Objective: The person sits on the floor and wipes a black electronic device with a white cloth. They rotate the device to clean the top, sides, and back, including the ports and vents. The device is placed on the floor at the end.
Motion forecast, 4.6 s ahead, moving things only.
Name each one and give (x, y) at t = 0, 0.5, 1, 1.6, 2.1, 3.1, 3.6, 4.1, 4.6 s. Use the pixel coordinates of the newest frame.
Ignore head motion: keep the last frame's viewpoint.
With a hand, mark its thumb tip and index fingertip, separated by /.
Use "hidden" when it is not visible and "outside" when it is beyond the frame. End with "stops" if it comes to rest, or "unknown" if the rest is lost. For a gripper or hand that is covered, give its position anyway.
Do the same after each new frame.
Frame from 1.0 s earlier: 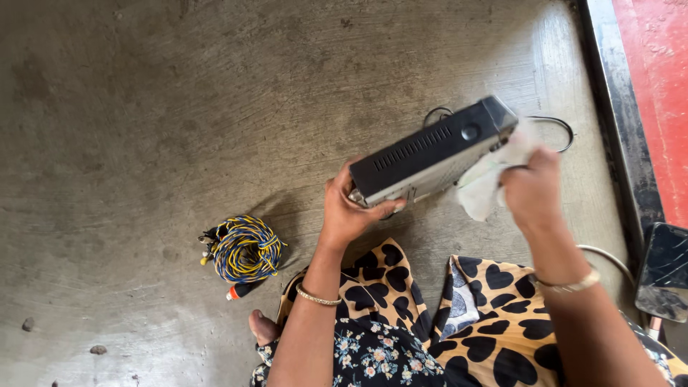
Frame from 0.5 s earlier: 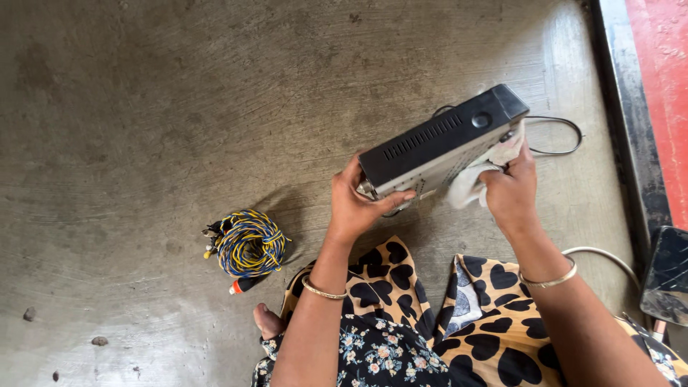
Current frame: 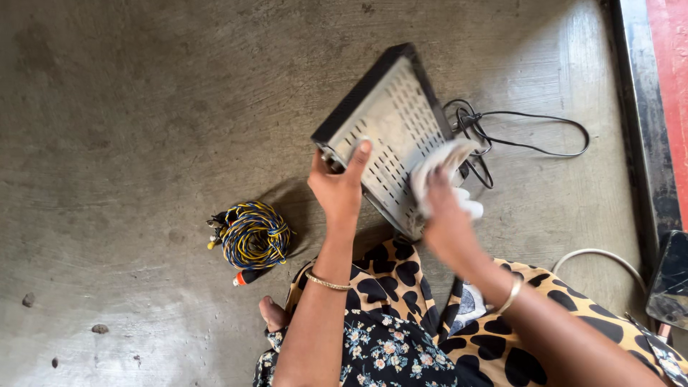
black set-top box: (391, 138) (381, 154) (408, 154) (432, 159) (424, 167) (459, 208) stops
white cloth: (443, 172) (450, 230) (472, 140) (484, 145) (454, 229) (448, 186) (417, 187) (576, 200) (640, 234)
left hand: (365, 146)/(344, 137) (336, 146)/(322, 139) (373, 165)/(355, 145) (417, 186)/(395, 153) (412, 203)/(391, 168) (465, 259)/(456, 254) (527, 300)/(517, 279) (540, 329)/(529, 286) (470, 286)/(457, 271)
right hand: (436, 214)/(432, 170) (459, 214)/(462, 213) (455, 172)/(465, 132) (465, 171)/(505, 124) (471, 205)/(460, 195) (420, 208)/(431, 179) (431, 238)/(393, 213) (593, 214)/(577, 202) (520, 209)/(531, 212)

